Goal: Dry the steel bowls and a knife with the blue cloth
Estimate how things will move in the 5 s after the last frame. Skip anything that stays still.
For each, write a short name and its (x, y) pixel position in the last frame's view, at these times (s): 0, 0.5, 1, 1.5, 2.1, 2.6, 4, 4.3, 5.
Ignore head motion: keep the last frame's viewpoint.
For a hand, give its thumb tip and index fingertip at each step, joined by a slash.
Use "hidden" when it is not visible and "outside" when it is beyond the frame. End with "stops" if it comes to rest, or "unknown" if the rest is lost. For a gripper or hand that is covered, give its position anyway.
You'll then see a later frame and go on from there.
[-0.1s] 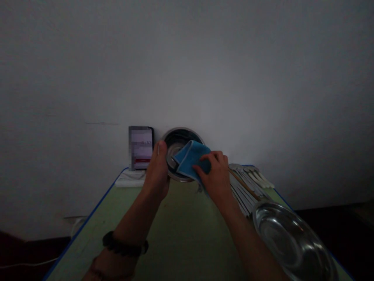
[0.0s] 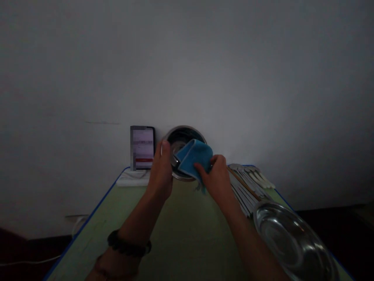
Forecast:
small steel bowl: (185, 153) (201, 158) (191, 190) (193, 168) (191, 163) (183, 190) (192, 156) (188, 186) (191, 159)
blue cloth: (195, 158) (210, 159) (203, 166) (206, 168) (204, 162) (197, 172) (201, 164) (200, 170) (200, 166)
left hand: (165, 141)/(170, 136) (192, 147)/(191, 136) (198, 165)/(206, 158) (191, 159)/(187, 154) (180, 147)/(178, 161) (184, 169)/(183, 177) (182, 155)/(179, 169) (185, 175)/(186, 175) unknown
right hand: (198, 164)/(208, 159) (209, 163)/(209, 159) (201, 166)/(206, 167) (203, 169)/(202, 164) (202, 161)/(201, 161) (200, 175)/(201, 179) (199, 164)/(198, 162) (201, 173)/(199, 174) (196, 169)/(195, 164)

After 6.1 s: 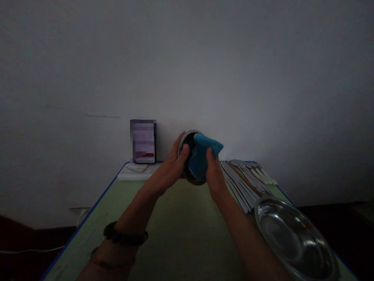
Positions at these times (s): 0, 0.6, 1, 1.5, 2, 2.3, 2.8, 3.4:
small steel bowl: (193, 157) (187, 153) (206, 163) (183, 155) (196, 150) (195, 147) (195, 153) (194, 161)
blue cloth: (197, 161) (189, 167) (204, 161) (228, 144) (213, 140) (217, 139) (183, 149) (211, 147)
left hand: (187, 145)/(180, 131) (176, 139)/(177, 134) (198, 150)/(196, 144) (169, 155)/(176, 136) (185, 154)/(185, 134) (173, 134)/(186, 142) unknown

